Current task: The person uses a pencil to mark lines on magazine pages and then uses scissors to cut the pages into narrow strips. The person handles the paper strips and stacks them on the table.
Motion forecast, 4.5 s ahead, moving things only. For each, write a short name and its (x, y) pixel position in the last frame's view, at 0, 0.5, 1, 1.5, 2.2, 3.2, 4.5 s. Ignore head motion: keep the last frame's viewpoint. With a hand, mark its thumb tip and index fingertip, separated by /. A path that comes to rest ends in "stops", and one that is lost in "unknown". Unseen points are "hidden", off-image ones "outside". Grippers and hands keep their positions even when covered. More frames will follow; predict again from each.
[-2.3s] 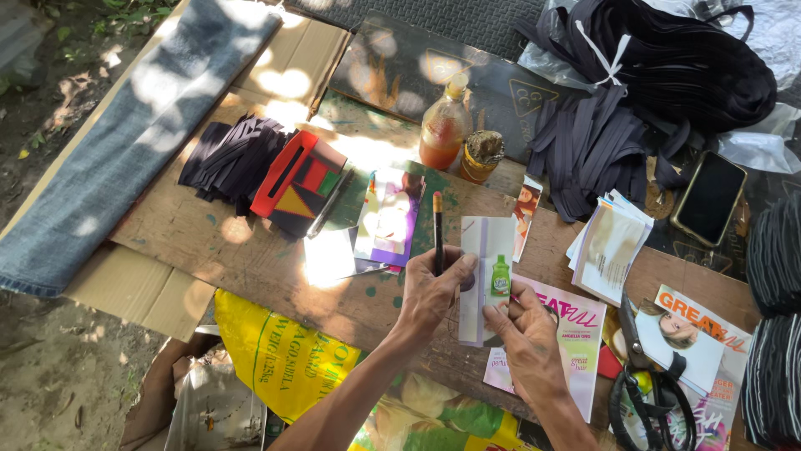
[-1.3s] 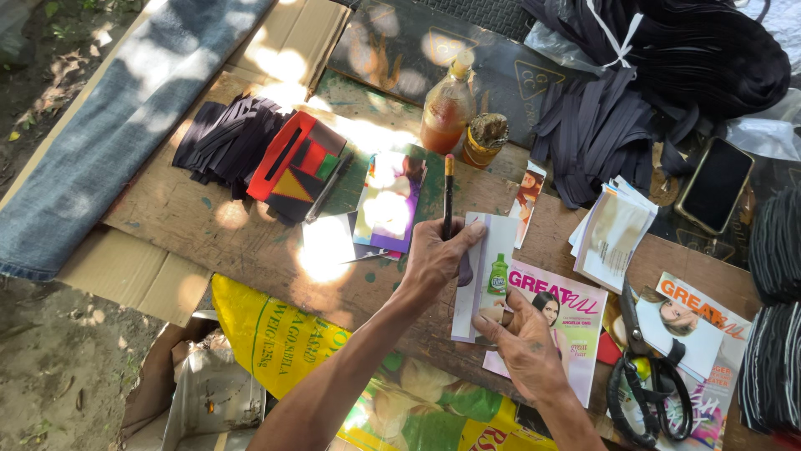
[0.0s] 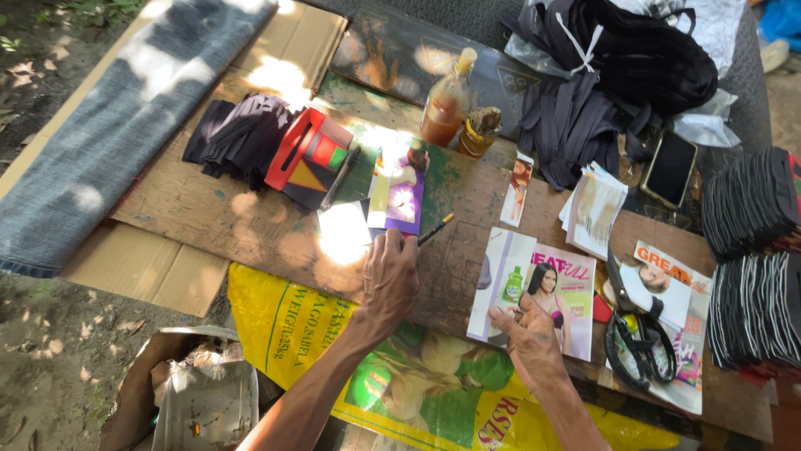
paper cutout with green bottle picture: (501, 287) (485, 285) (489, 286) (490, 285) (492, 279) (493, 281) (509, 261)
left hand: (410, 251)/(413, 240) (484, 264)/(486, 256) (488, 266)/(490, 258) (488, 267)/(491, 259) (487, 264)/(489, 255) (494, 261)/(488, 231) (504, 250)/(501, 237)
right hand: (492, 312)/(494, 289) (477, 312)/(477, 293) (508, 261)/(508, 231) (510, 259)/(514, 237) (511, 258)/(517, 227) (508, 251)/(515, 230) (525, 238)/(539, 216)

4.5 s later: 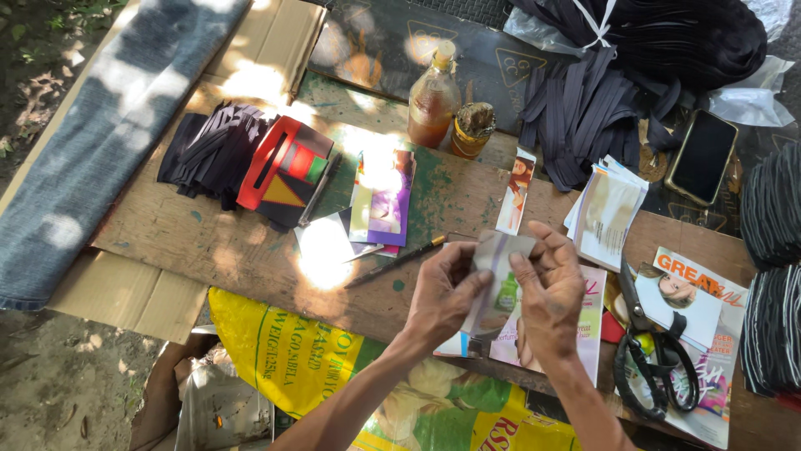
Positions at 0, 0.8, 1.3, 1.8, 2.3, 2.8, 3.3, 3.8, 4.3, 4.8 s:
paper cutout with green bottle picture: (496, 286) (480, 272) (535, 277) (630, 223) (622, 222) stops
blue, white and orange paper cutouts: (452, 345) (452, 345) (452, 345) (452, 345) (460, 300) (457, 304) (468, 280) (465, 282) (476, 293) (484, 272)
left hand: (491, 271)/(489, 253) (473, 259)/(467, 235) (515, 281)/(508, 249) (447, 268)/(440, 241) (439, 308)/(430, 284) (461, 287)/(450, 263) (458, 271)/(454, 244) (463, 282)/(470, 268) (455, 300)/(476, 283) (469, 306)/(478, 274)
right hand: (515, 256)/(532, 228) (471, 306)/(490, 261) (541, 268)/(562, 250) (637, 213)/(673, 195) (468, 294)/(477, 248) (464, 286)/(471, 240) (460, 298)/(473, 274) (501, 281)/(501, 259) (498, 309)/(493, 294) (508, 269)/(506, 235)

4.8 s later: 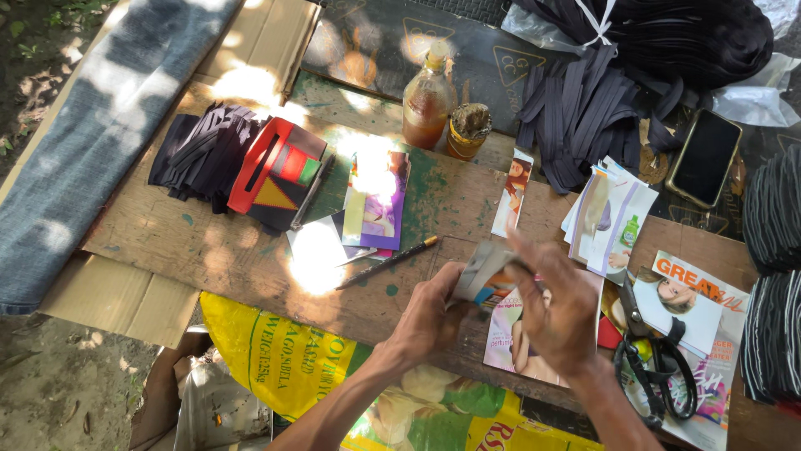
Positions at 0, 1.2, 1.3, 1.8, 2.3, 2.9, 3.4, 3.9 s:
blue, white and orange paper cutouts: (486, 276) (466, 304) (464, 303) (466, 303) (471, 310) (463, 301) (468, 297) (471, 296)
pink GREATFULL magazine cover: (543, 319) (543, 319) (543, 319) (543, 319) (554, 319) (527, 308) (524, 323) (536, 328)
left hand: (471, 309)/(480, 276) (454, 333)/(456, 294) (454, 332)/(455, 294) (453, 327)/(457, 293) (458, 333)/(461, 301) (461, 327)/(465, 294) (456, 325)/(459, 291) (455, 323)/(459, 289)
right hand: (510, 272)/(507, 238) (534, 352)/(564, 294) (512, 359)/(527, 299) (508, 378)/(499, 322) (519, 364)/(517, 335) (488, 348)/(498, 326) (500, 316)/(520, 266) (526, 284)/(527, 266)

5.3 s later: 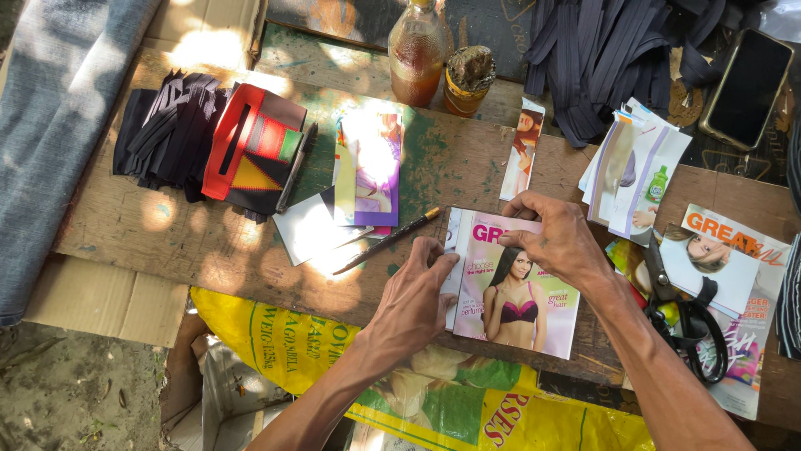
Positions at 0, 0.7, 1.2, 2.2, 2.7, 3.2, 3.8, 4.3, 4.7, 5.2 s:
black pencil with gold end: (387, 242) (387, 242) (387, 242) (387, 242) (388, 230) (411, 220) (443, 222) (451, 231) (426, 355) (459, 232)
blue, white and orange paper cutouts: (456, 268) (453, 269) (451, 268) (441, 261) stops
left hand: (453, 301)/(456, 257) (463, 309)/(454, 258) (465, 308)/(454, 260) (448, 307)/(451, 260) (363, 262)/(367, 243) (440, 226)/(431, 220) (463, 219)/(454, 212) (468, 232)/(459, 226) (449, 346)/(437, 341) (468, 232)/(462, 223)
right hand: (501, 240)/(509, 221) (499, 240)/(506, 221) (502, 235)/(506, 219) (482, 303)/(474, 226) (462, 318)/(473, 223) (459, 316)/(477, 221) stops

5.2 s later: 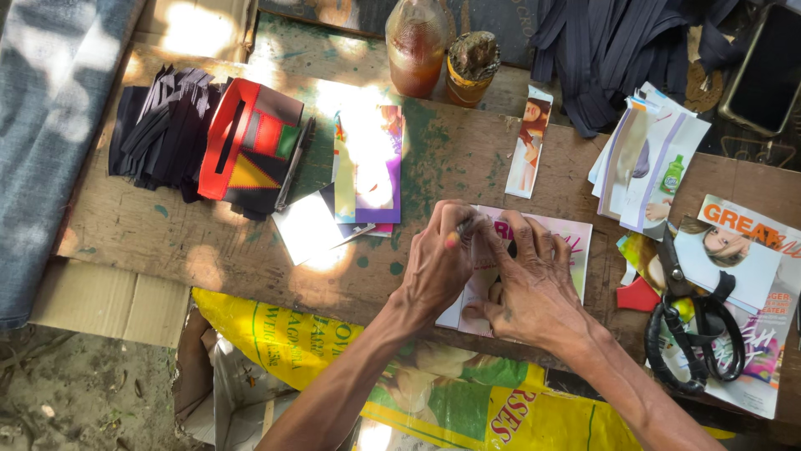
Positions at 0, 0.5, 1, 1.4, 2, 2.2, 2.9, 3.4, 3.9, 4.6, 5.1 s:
black pencil with gold end: (461, 232) (377, 221) (360, 262) (360, 262) (360, 262) (360, 262) (360, 262) (360, 262) (360, 262) (358, 274) (358, 268)
blue, white and orange paper cutouts: (451, 313) (451, 313) (459, 297) (464, 287) (449, 256) (465, 266) (634, 163) (637, 177) (643, 169) stops
pink GREATFULL magazine cover: (526, 278) (526, 278) (519, 279) (525, 288) (514, 299) (522, 295) stops
white paper cutouts with magenta stripe: hidden hidden hidden hidden hidden hidden hidden hidden hidden (340, 182) (354, 191)
white and black paper cutouts: (314, 224) (314, 224) (314, 224) (314, 224) (314, 224) (314, 224) (314, 224) (314, 224) (293, 221) (259, 235) (254, 242)
black and silver marker pen: (295, 164) (295, 164) (295, 164) (295, 164) (295, 164) (295, 164) (295, 164) (295, 164) (295, 164) (277, 168) (268, 192)
left hand: (471, 228)/(464, 219) (380, 253)/(364, 250) (461, 253)/(467, 207) (464, 250)/(460, 207) (446, 217)/(429, 139) (458, 219)/(447, 141) (402, 223)/(384, 181) (354, 262)/(360, 247) (316, 231)/(293, 180) (259, 214)/(258, 187) (371, 158)/(342, 91)
right hand: (469, 313)/(482, 216) (487, 301)/(490, 211) (493, 297)/(478, 216) (500, 307)/(508, 204) (501, 305)/(536, 212) (515, 252)/(524, 209) (630, 155)/(656, 132) (626, 167)/(669, 143) (403, 242)/(387, 213) (424, 240)/(411, 233) (424, 244)/(415, 233)

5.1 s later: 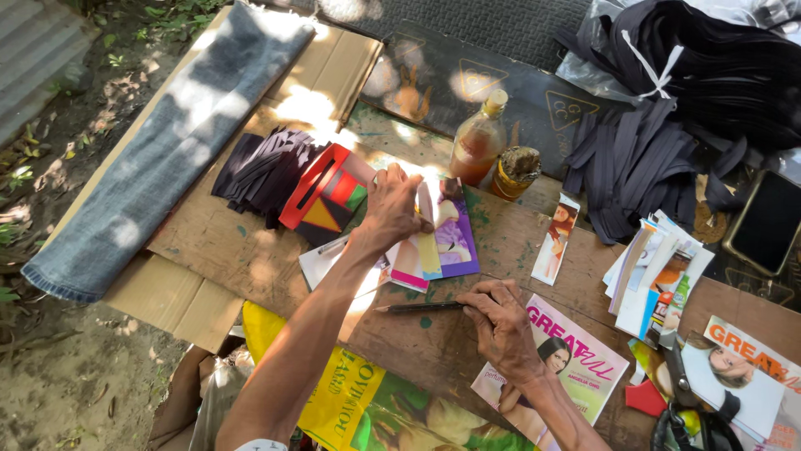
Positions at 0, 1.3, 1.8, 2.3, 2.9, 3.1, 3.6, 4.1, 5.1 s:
purple and yellow paper cutouts: (447, 228) (457, 278) (464, 296) (483, 292) (496, 284) (519, 295) (552, 317) (527, 322) (517, 336)
white paper cutouts with magenta stripe: (412, 254) (422, 235) (422, 234) (424, 235) (408, 186) (418, 222) (492, 308) (498, 297) (510, 275)
black and silver marker pen: (344, 239) (380, 231) (351, 228) stops
left hand: (433, 230)/(423, 176) (383, 238)/(384, 219) (433, 225)/(401, 206) (432, 231)/(405, 213) (417, 185)/(393, 174) (411, 217)/(407, 202) (488, 298)/(494, 294) (511, 307)/(515, 302) (505, 277)/(507, 304)
right hand: (468, 309)/(462, 298) (466, 265)/(477, 239) (470, 281)/(480, 254) (495, 280)/(507, 256) (518, 272)/(524, 251) (543, 284)/(550, 258) (576, 303)/(585, 281) (542, 303)/(558, 286) (557, 301)/(546, 290)

